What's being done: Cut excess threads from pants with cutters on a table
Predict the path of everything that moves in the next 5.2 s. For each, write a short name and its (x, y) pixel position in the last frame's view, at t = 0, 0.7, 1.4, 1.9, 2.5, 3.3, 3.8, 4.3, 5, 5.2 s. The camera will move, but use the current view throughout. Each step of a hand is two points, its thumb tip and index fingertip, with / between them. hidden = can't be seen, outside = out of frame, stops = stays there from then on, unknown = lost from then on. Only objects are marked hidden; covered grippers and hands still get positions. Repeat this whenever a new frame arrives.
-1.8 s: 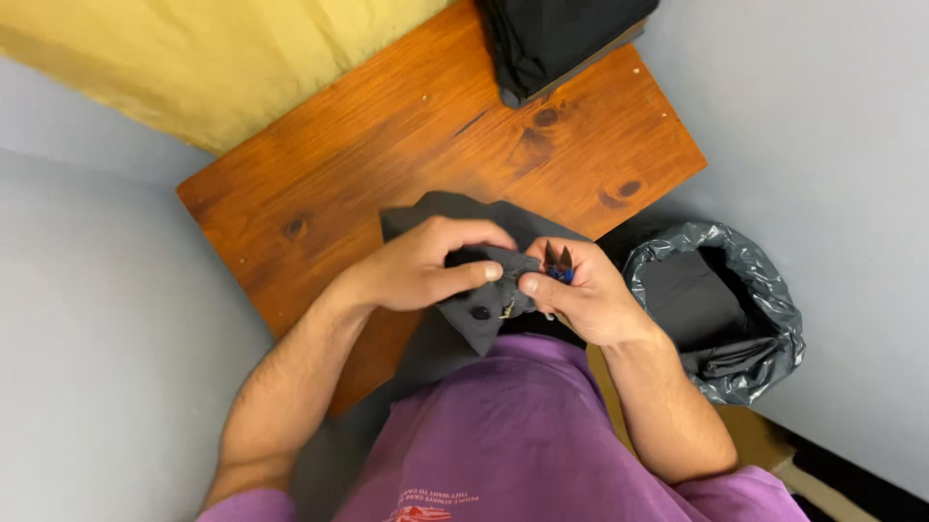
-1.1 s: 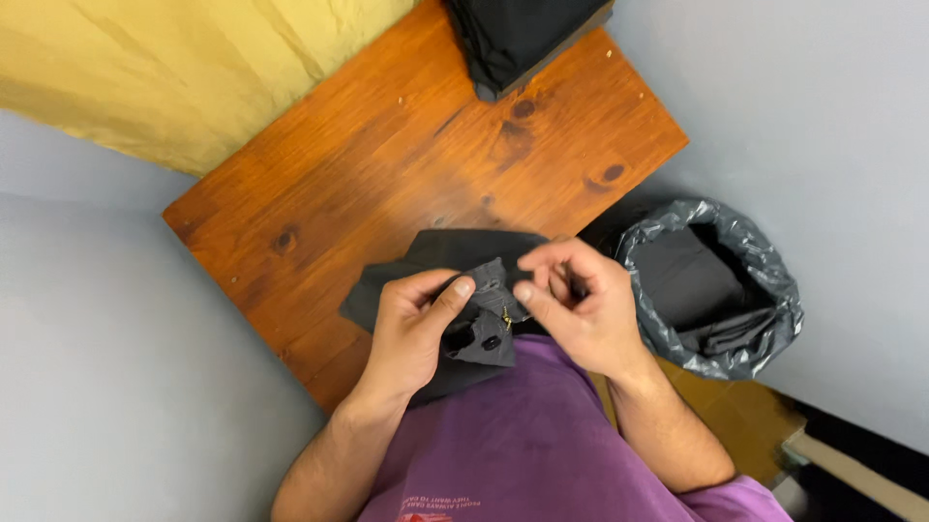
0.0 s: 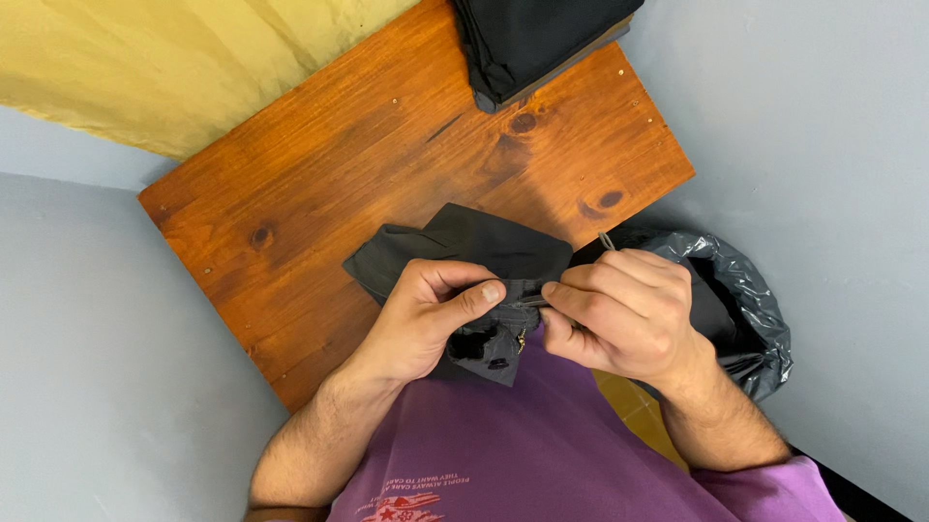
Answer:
blue-handled thread snips: (537, 300) (540, 309) (539, 317) (540, 320) (567, 337) (582, 329) (573, 353) (564, 350) (603, 313) (583, 304)
right hand: (542, 288)/(548, 298) (541, 297)/(551, 305) (558, 306)/(550, 324) (548, 301)/(555, 328) (524, 309)/(517, 307) (530, 298)/(528, 277) (540, 312)/(535, 310) (547, 316)/(514, 297) (560, 318)/(580, 276) (556, 323)/(564, 274)

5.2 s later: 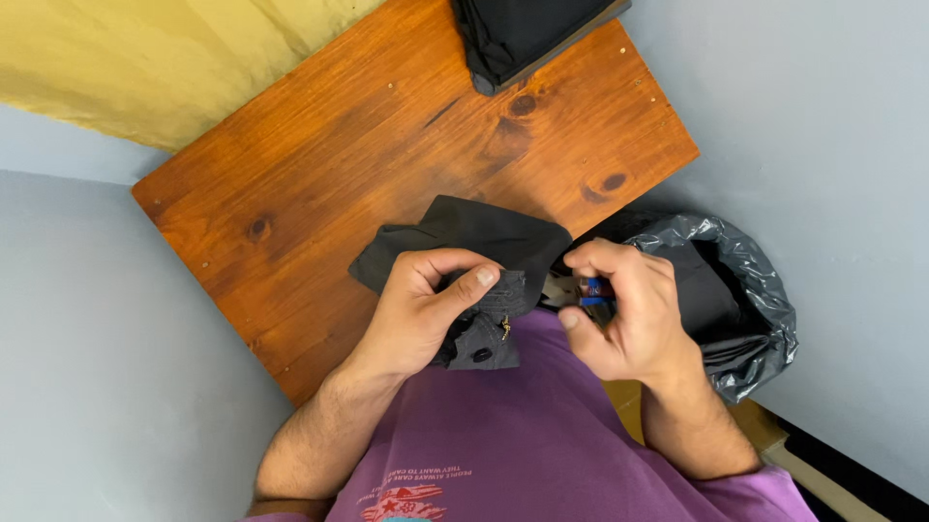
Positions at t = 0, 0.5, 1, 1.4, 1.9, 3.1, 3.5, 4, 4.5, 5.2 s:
blue-handled thread snips: (586, 291) (549, 290) (549, 299) (549, 308) (552, 308) (545, 306) (543, 310) (543, 314) (537, 313) (552, 310)
left hand: (495, 273)/(508, 273) (499, 275)/(513, 277) (501, 272)/(509, 283) (504, 275)/(509, 297) (505, 276)/(508, 299) (508, 273)/(509, 305) (505, 272)/(505, 307) (505, 271)/(502, 308) (503, 272)/(503, 306) (502, 274)/(490, 316)
right hand: (559, 311)/(566, 261) (531, 291)/(538, 267) (525, 302)/(537, 276) (528, 305)/(532, 290) (528, 312)/(542, 294) (533, 310)/(546, 305) (526, 313)/(546, 310) (528, 312)/(550, 315) (524, 314)/(548, 317) (533, 312)/(554, 303)

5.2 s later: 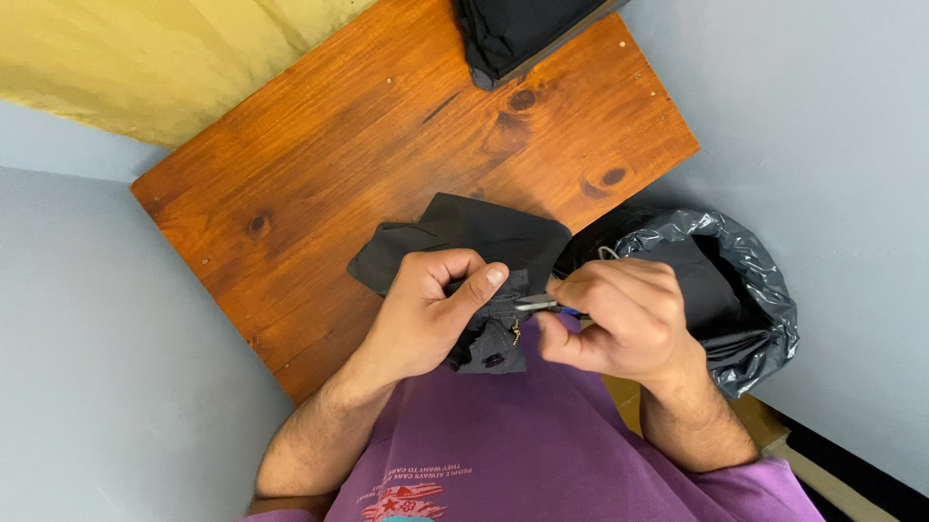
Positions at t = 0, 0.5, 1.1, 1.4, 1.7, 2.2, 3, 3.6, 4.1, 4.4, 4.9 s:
dark gray pants: (485, 241) (485, 244) (482, 245) (483, 245) (481, 245) (482, 244) (488, 245) (491, 255) (495, 263) stops
blue-handled thread snips: (552, 304) (554, 314) (575, 293) (566, 298) (565, 301) (577, 300) (544, 355) (633, 303) (537, 309) (525, 311) (528, 316)
left hand: (502, 268)/(490, 312) (504, 276)/(493, 315) (510, 283)/(522, 301) (512, 281)/(524, 299) (510, 278)/(520, 298) (504, 277)/(512, 299) (496, 261)/(500, 290) (478, 252)/(485, 276) (489, 256)/(494, 275) stops
right hand: (533, 307)/(554, 298) (532, 314)/(548, 303) (554, 290)/(569, 282) (537, 298)/(556, 279) (538, 296)/(557, 283) (548, 299)/(568, 280) (528, 337)/(496, 318) (589, 292)/(593, 272) (527, 321)/(530, 295) (530, 314)/(532, 304) (530, 321)/(532, 309)

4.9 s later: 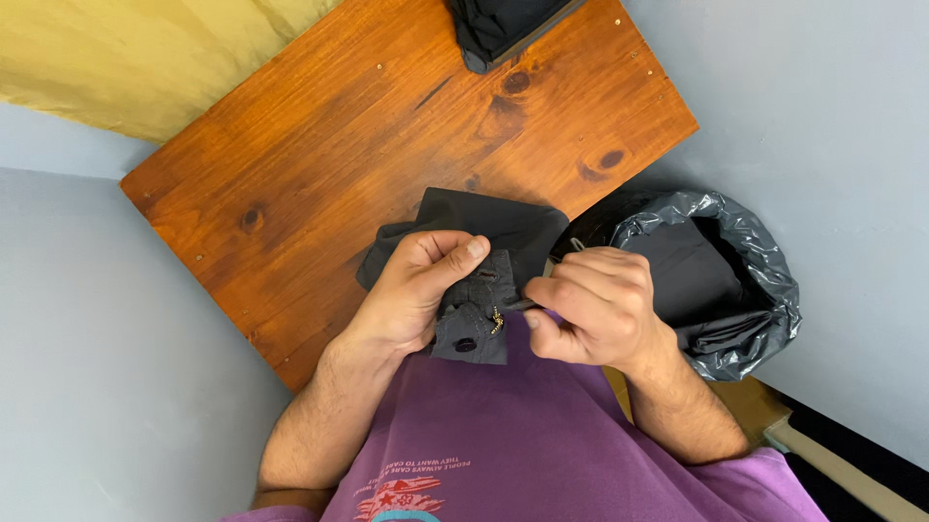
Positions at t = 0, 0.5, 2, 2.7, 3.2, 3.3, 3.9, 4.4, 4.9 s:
dark gray pants: (493, 254) (495, 249) (481, 236) (465, 245) (463, 249) (466, 244) (395, 266) (415, 331) (449, 310)
blue-handled thread snips: (525, 303) (537, 303) (540, 302) (574, 286) (593, 267) (601, 257) (554, 335) (580, 495) (638, 476)
left hand: (485, 246)/(490, 264) (488, 250)/(493, 274) (497, 261)/(504, 284) (520, 307)/(473, 314) (311, 224)/(359, 254) (396, 255)/(422, 252) (413, 369)/(449, 350) (374, 475)/(397, 472) (295, 349)/(317, 356)
right hand: (527, 308)/(530, 296) (520, 308)/(528, 297) (526, 307)/(542, 302) (515, 268)/(563, 297) (541, 246)/(584, 278) (552, 237)/(589, 270) (507, 323)/(505, 284) (545, 431)/(550, 428) (593, 405)/(599, 407)

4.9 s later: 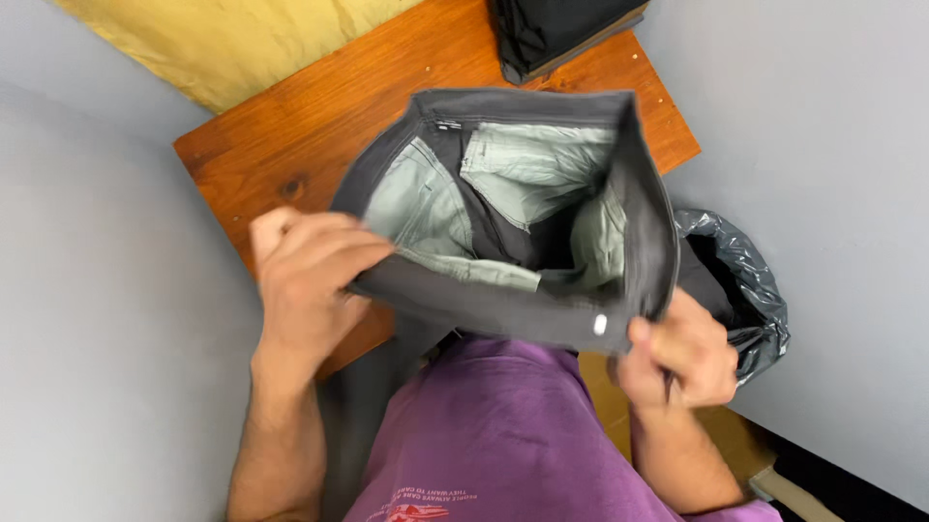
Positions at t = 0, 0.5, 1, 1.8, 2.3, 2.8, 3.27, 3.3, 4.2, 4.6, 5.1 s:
dark gray pants: (508, 225) (463, 272) (441, 278) (491, 258) (511, 256) (530, 358) (597, 320) (598, 322) (552, 325) (499, 334) (490, 352)
blue-handled thread snips: (668, 383) (548, 252) (532, 241) (667, 168) (634, 217) (602, 264) (621, 253) (619, 255) (601, 256) (575, 259) (636, 388)
left hand: (367, 250)/(386, 257) (466, 299)/(405, 294) (422, 301)/(374, 309) (426, 285)/(409, 285) (478, 287)/(488, 276) (555, 307)/(569, 294) (582, 285)/(577, 290) (586, 291)/(578, 290) (578, 335)/(579, 327) (625, 344)/(626, 338) (586, 352)/(580, 347)
right hand: (627, 322)/(632, 325) (501, 245)/(477, 192) (494, 259)/(495, 263) (663, 140)/(607, 158) (610, 192)/(592, 180) (565, 298)/(558, 293) (579, 282)/(575, 277) (578, 281)/(574, 278) (560, 296)/(552, 286) (535, 270)/(561, 279) (637, 353)/(606, 371)

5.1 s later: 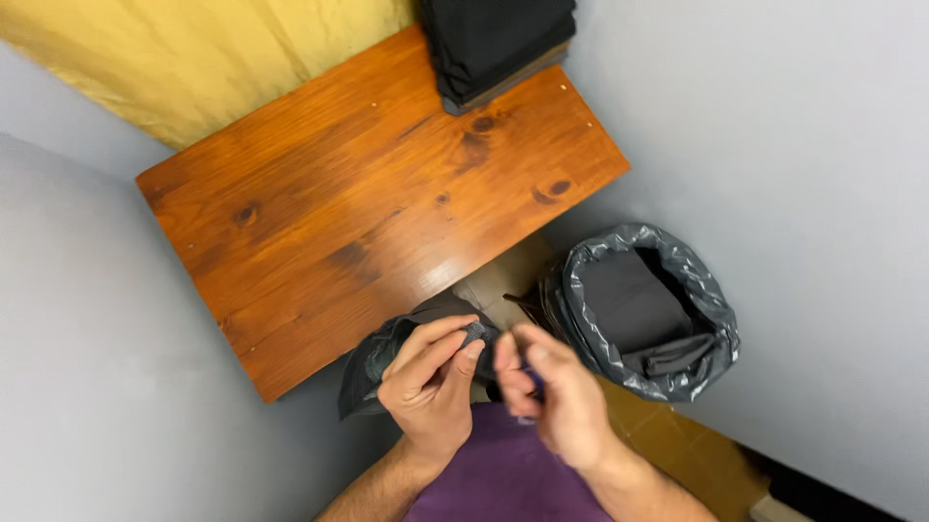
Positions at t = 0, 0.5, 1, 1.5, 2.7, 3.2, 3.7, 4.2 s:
dark gray pants: (389, 348) (458, 328) (464, 325) (462, 321) (506, 334) (477, 316) stops
blue-handled thread snips: (531, 380) hidden hidden hidden (575, 342) (605, 296) (584, 300) (546, 361)
left hand: (475, 344)/(472, 340) (500, 378)/(499, 370) (505, 376)/(502, 369) (510, 365)/(506, 359) (505, 338)/(509, 336) (459, 317)/(457, 311) (454, 325)/(455, 325) (446, 404)/(451, 408)
right hand: (528, 345)/(507, 367) (514, 381)/(523, 412) (517, 382)/(518, 408) (524, 373)/(518, 398) (518, 348)/(546, 355) (557, 295)/(592, 321) (548, 303)/(571, 321) (522, 369)/(536, 383)

